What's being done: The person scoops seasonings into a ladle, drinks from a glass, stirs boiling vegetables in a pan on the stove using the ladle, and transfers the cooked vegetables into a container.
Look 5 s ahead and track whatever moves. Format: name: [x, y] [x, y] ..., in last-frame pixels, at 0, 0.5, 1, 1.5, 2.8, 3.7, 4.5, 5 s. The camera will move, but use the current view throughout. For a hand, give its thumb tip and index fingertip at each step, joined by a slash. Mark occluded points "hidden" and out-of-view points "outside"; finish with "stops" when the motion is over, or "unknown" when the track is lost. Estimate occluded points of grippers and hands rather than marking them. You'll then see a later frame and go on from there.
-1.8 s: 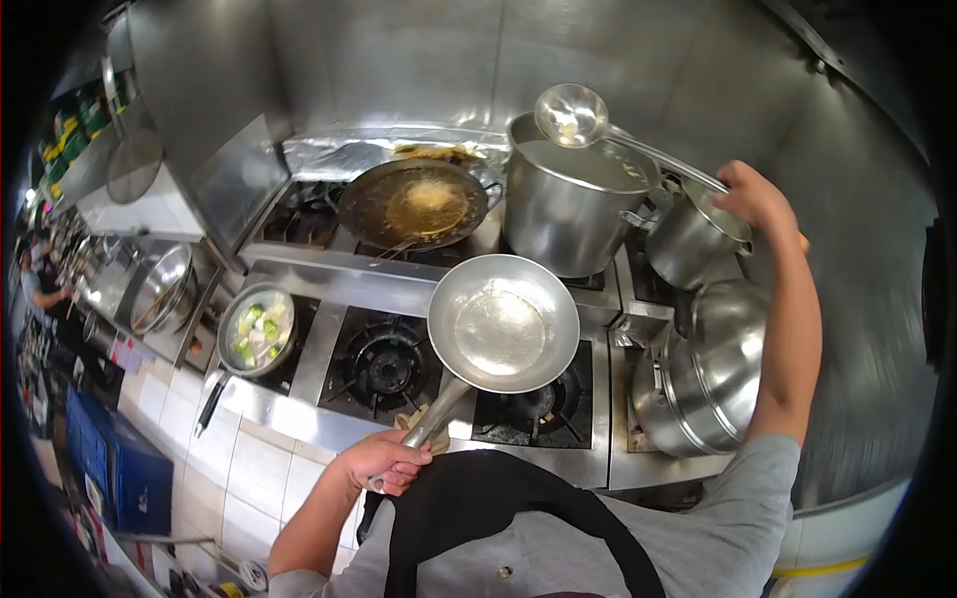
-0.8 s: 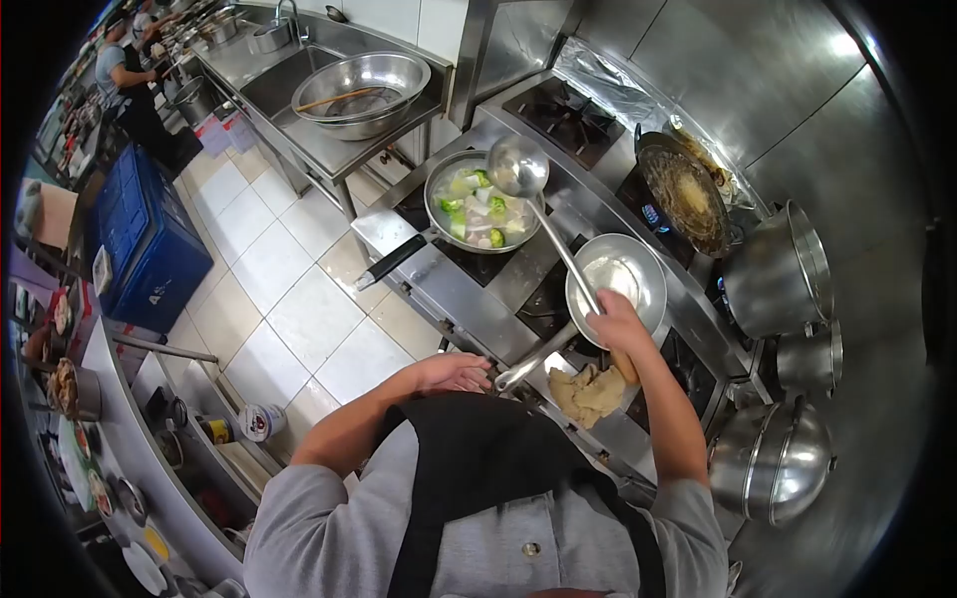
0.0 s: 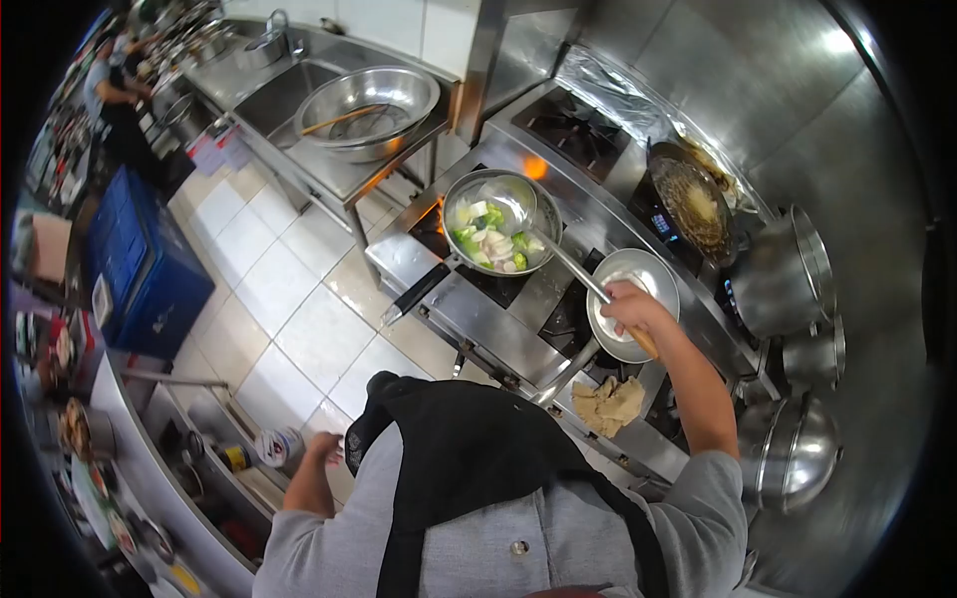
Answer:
steel ladle with wooden handle: [562, 256] [523, 272] [506, 279] [503, 293] [503, 275] [506, 281] [504, 276] [542, 261]
left hand: [342, 436]/[342, 448] [334, 303]/[334, 305] [330, 362]/[327, 365] [333, 334]/[332, 338] [339, 357]/[337, 360] [333, 354]/[334, 359] [333, 346]/[333, 351] [336, 348]/[338, 350]
right hand: [602, 311]/[605, 307] [532, 344]/[539, 346] [503, 347]/[509, 353] [494, 379]/[502, 381] [504, 354]/[509, 360] [505, 362]/[511, 366] [506, 356]/[513, 360] [549, 339]/[560, 330]

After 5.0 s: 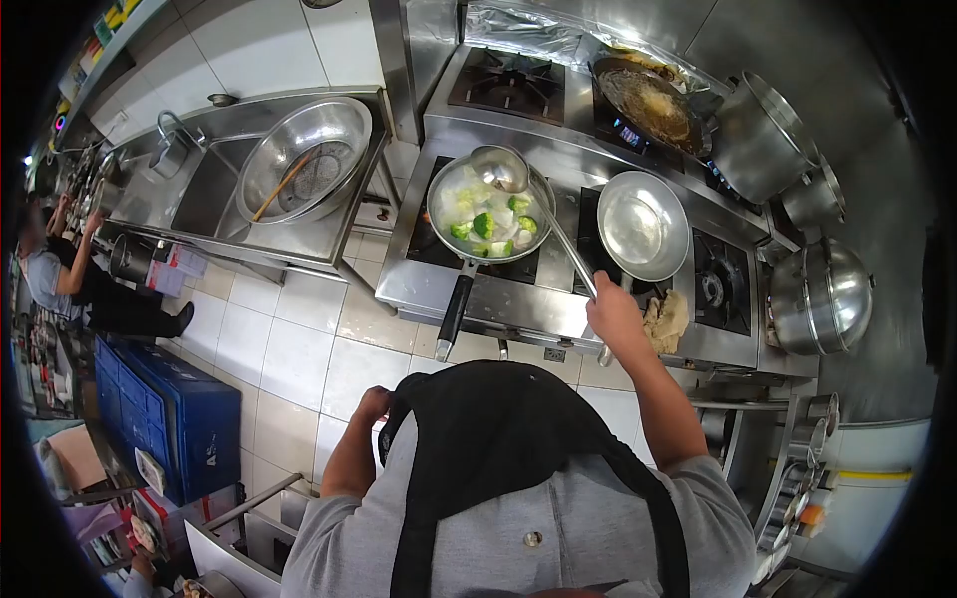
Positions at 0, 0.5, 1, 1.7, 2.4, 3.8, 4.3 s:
steel ladle with wooden handle: [556, 230] [547, 233] [540, 252] [559, 249] [527, 263] [533, 271] [530, 263]
right hand: [596, 300]/[601, 287] [584, 289]/[589, 277] [569, 313]/[576, 315] [599, 316]/[604, 305] [585, 325]/[589, 319] [572, 327]/[577, 332] [561, 326]/[567, 328]

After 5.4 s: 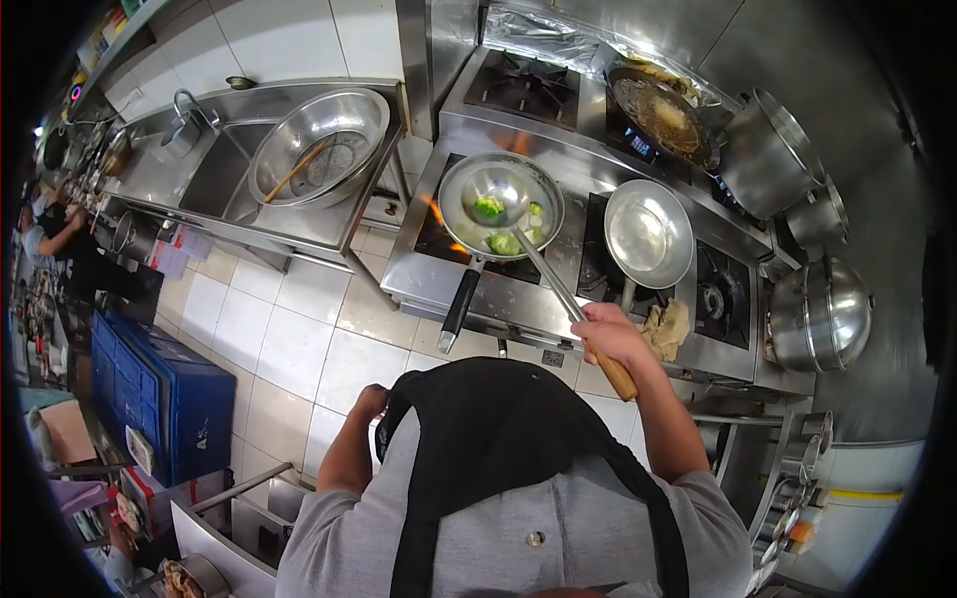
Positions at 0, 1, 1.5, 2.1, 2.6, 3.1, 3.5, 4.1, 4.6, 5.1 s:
steel ladle with wooden handle: [541, 265] [570, 276] [562, 275] [568, 272] [560, 270] [568, 241] [568, 223] [562, 249] [562, 254] [563, 266]
right hand: [573, 333]/[579, 335] [594, 340]/[597, 342] [599, 344]/[602, 346] [594, 338]/[598, 340] [590, 335]/[594, 339] [597, 315]/[604, 300] [602, 292]/[606, 278] [581, 300]/[585, 303] [577, 301]/[583, 308] [585, 317]/[590, 324]

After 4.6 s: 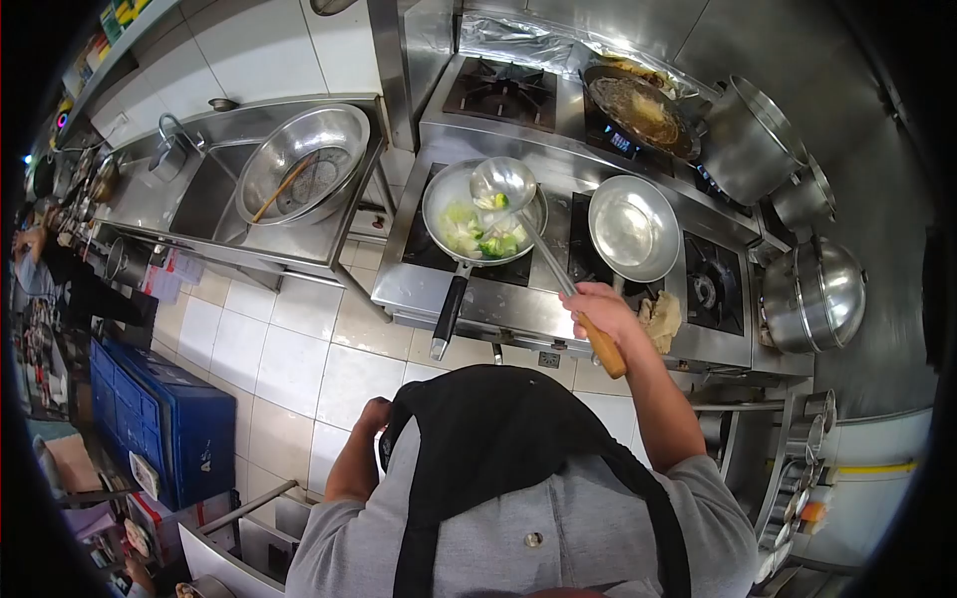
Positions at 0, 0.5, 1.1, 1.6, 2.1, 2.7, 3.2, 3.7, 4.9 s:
steel ladle with wooden handle: [546, 254] [547, 266] [552, 246] [539, 246] [545, 261] [520, 286] [522, 247] [544, 227] [586, 203]
left hand: [394, 403]/[395, 406] [390, 408]/[394, 409] [393, 403]/[395, 407] [396, 406]/[398, 411] [395, 414]/[395, 411] [389, 401]/[389, 400] [393, 412]/[388, 417] [387, 409]/[386, 412] [378, 412]/[379, 421]
right hand: [563, 299]/[570, 306] [573, 314]/[578, 321] [580, 314]/[586, 299] [557, 296]/[565, 292] [572, 325]/[575, 320] [568, 361]/[572, 348] [567, 313]/[571, 295] [579, 292]/[586, 281] [586, 321]/[588, 308]

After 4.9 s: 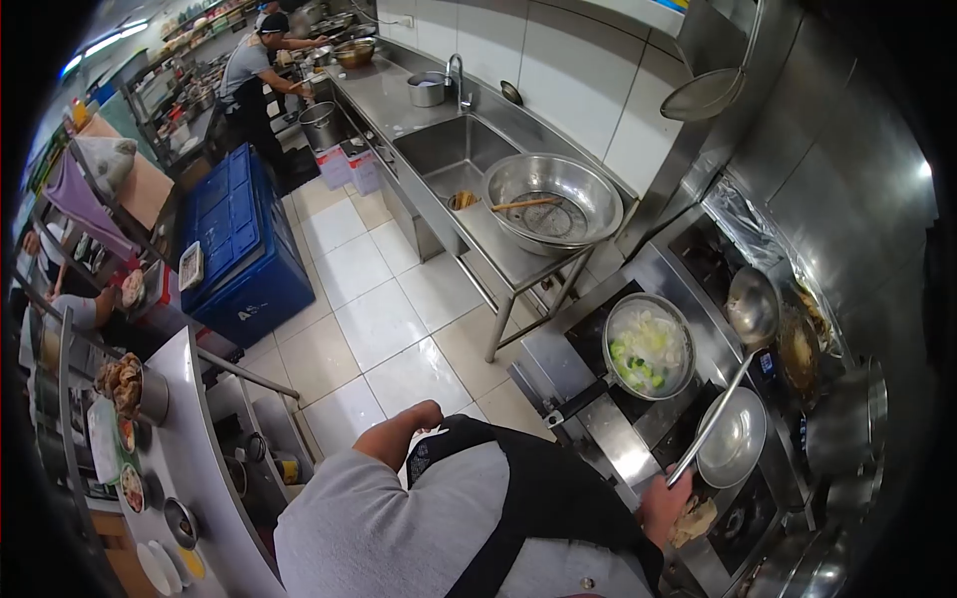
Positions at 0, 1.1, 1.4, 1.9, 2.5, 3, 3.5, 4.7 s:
steel ladle with wooden handle: [727, 395] [683, 389] [681, 393] [685, 406] [659, 415] [668, 423] [648, 422] [657, 394]
left hand: [442, 420]/[435, 427] [437, 427]/[427, 438] [449, 423]/[439, 433] [447, 429]/[437, 427] [456, 427]/[450, 428] [459, 427]/[456, 425] [451, 428]/[447, 425] [451, 430]/[443, 431]
right hand: [662, 479]/[670, 471] [641, 464]/[644, 457] [642, 465]/[645, 457] [657, 467]/[661, 468] [635, 465]/[639, 470] [639, 498]/[647, 498] [632, 502]/[639, 498] [647, 462]/[655, 457]

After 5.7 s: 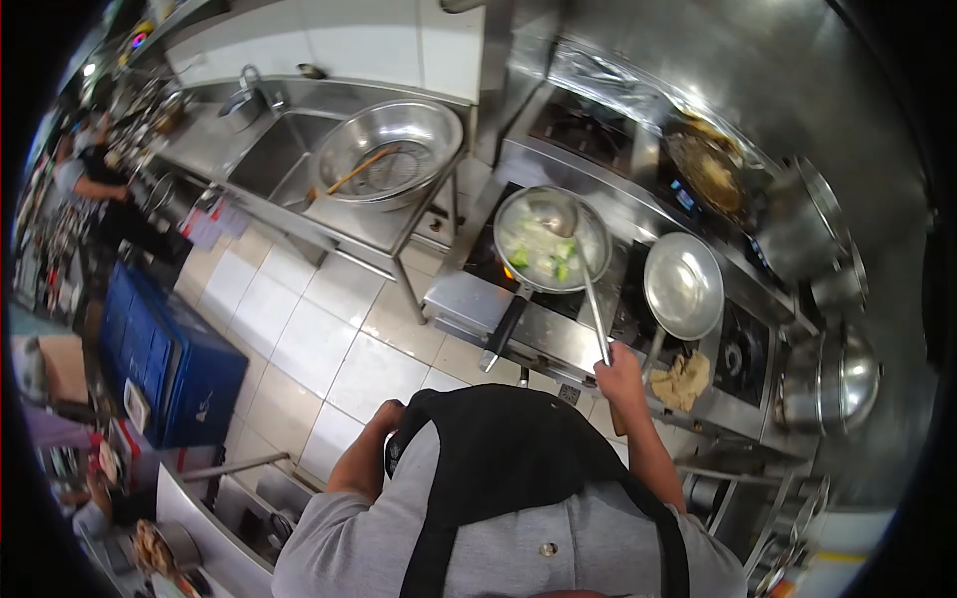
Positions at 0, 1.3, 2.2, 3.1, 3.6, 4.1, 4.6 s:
steel ladle with wooden handle: [588, 281] [627, 272] [613, 277] [618, 263] [596, 283] [604, 296] [590, 321]
left hand: [413, 417]/[405, 418] [447, 446]/[439, 452] [439, 440]/[429, 443] [422, 404]/[419, 418] [425, 456]/[427, 448] [425, 408]/[422, 422] [423, 417]/[421, 430]
right hand: [599, 362]/[605, 355] [634, 368]/[632, 354] [628, 337]/[635, 331] [638, 331]/[643, 323] [618, 353]/[624, 347] [638, 380]/[644, 376] [623, 398]/[633, 388]

